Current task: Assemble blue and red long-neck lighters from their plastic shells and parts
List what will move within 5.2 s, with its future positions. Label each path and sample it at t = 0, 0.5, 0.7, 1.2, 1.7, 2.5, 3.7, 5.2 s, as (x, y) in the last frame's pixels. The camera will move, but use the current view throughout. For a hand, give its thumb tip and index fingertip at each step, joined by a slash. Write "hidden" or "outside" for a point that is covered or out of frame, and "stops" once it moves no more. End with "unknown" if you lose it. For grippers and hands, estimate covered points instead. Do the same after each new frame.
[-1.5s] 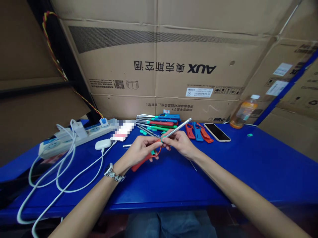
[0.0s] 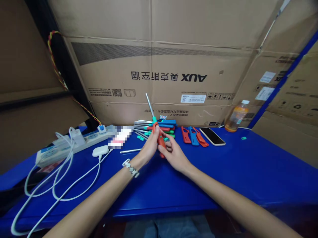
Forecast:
assembled red long-neck lighter: (157, 128) (161, 121) (159, 120) (161, 122) (161, 127) stops
red lighter shell half: (186, 136) (186, 136) (186, 136) (186, 136) (187, 134) (189, 132) (158, 159) (160, 144)
red lighter shell half: hidden hidden hidden hidden hidden (188, 135) (158, 164) (155, 162)
left hand: (158, 127)/(164, 135) (154, 125)/(154, 122) (150, 127)/(154, 119) (151, 129)/(155, 121) (157, 134)/(160, 129) (176, 136)/(177, 136) (154, 161)/(157, 156) (150, 147)/(150, 142)
right hand: (157, 147)/(161, 135) (171, 125)/(170, 122) (168, 123)/(166, 119) (169, 124)/(167, 119) (176, 132)/(173, 129) (187, 139)/(192, 141) (166, 161)/(163, 156) (167, 150)/(169, 152)

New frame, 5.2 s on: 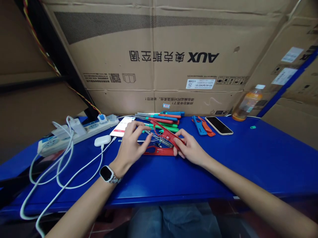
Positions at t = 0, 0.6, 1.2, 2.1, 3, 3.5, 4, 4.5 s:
red lighter shell half: (165, 133) (164, 129) (166, 124) (167, 126) (166, 124) (167, 126) (162, 127) (165, 126)
left hand: (154, 136)/(154, 131) (161, 137)/(164, 131) (166, 127)/(165, 127) (164, 129)/(165, 130) (160, 130)/(161, 131) (165, 129)/(166, 129) (161, 132)/(159, 132) (164, 130)/(165, 128)
right hand: (172, 139)/(174, 142) (165, 137)/(168, 138) (168, 130)/(171, 130) (169, 133)/(170, 132) (169, 132)/(170, 132) stops

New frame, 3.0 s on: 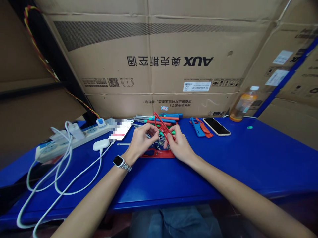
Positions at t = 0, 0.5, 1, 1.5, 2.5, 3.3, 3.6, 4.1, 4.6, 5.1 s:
red lighter shell half: (164, 127) (165, 128) (161, 129) (163, 128) (161, 128) (166, 142) hidden hidden hidden hidden
right hand: (167, 134)/(168, 134) (167, 133)/(168, 133) (165, 135)/(165, 135) (166, 133)/(167, 134) (166, 133)/(167, 134) (165, 136)/(164, 132) (159, 134)/(158, 135) (164, 138)/(165, 139) (166, 135)/(166, 136) (165, 133)/(166, 135)

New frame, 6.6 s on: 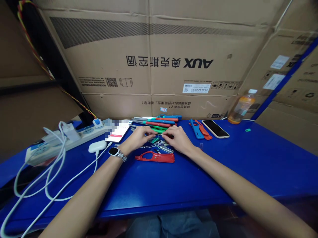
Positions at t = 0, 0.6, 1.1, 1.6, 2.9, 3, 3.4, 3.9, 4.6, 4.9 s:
red lighter shell half: hidden hidden (178, 146) (177, 147) (150, 138) (150, 138) (158, 143) (159, 160) stops
red lighter shell half: (156, 157) (156, 157) (156, 157) (156, 157) (155, 155) (156, 154) (160, 140) (163, 127) stops
left hand: (156, 136)/(159, 136) (155, 136)/(159, 135) (155, 136)/(157, 137) (152, 142)/(153, 142) (141, 139)/(139, 132) (142, 140)/(140, 132) (149, 147)/(146, 139) (154, 168)/(149, 156) (146, 137)/(149, 139) (149, 133)/(151, 134)
right hand: (162, 136)/(162, 138) (162, 137)/(161, 137) (168, 137)/(170, 136) (173, 140)/(172, 138) (159, 161)/(159, 155) (160, 160)/(159, 157) (174, 133)/(174, 135) (164, 132)/(163, 132) (162, 137)/(161, 137) (165, 133)/(163, 133)

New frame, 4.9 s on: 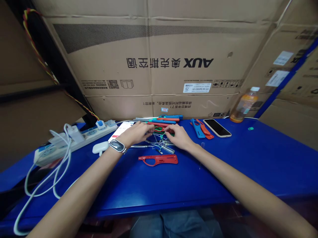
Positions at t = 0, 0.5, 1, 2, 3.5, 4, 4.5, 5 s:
red lighter shell half: (162, 128) (164, 128) hidden hidden (159, 137) stops
small igniter with thin wires: hidden hidden hidden (156, 125) (152, 136) (154, 143) stops
left hand: (150, 133)/(152, 134) (155, 126)/(157, 128) (153, 128)/(156, 127) (153, 123)/(156, 120) (149, 138)/(150, 138) (147, 145)/(149, 144) stops
right hand: (166, 133)/(164, 133) (171, 126)/(169, 126) (160, 142)/(157, 134) (162, 143)/(160, 141) (168, 152)/(165, 149) (173, 150)/(169, 147) (167, 146)/(168, 146) (166, 151)/(167, 143)

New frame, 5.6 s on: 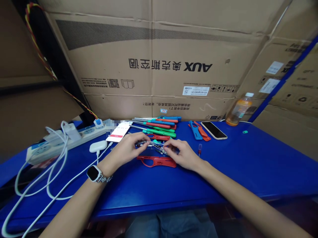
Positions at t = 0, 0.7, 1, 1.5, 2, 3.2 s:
small igniter with thin wires: (155, 144) (153, 142) (153, 141) (154, 142) (154, 142) (150, 139)
right hand: (165, 149)/(164, 150) (162, 147)/(161, 143) (160, 148)/(160, 139) (162, 148)/(161, 143) (163, 151)/(161, 141) (163, 156)/(163, 154)

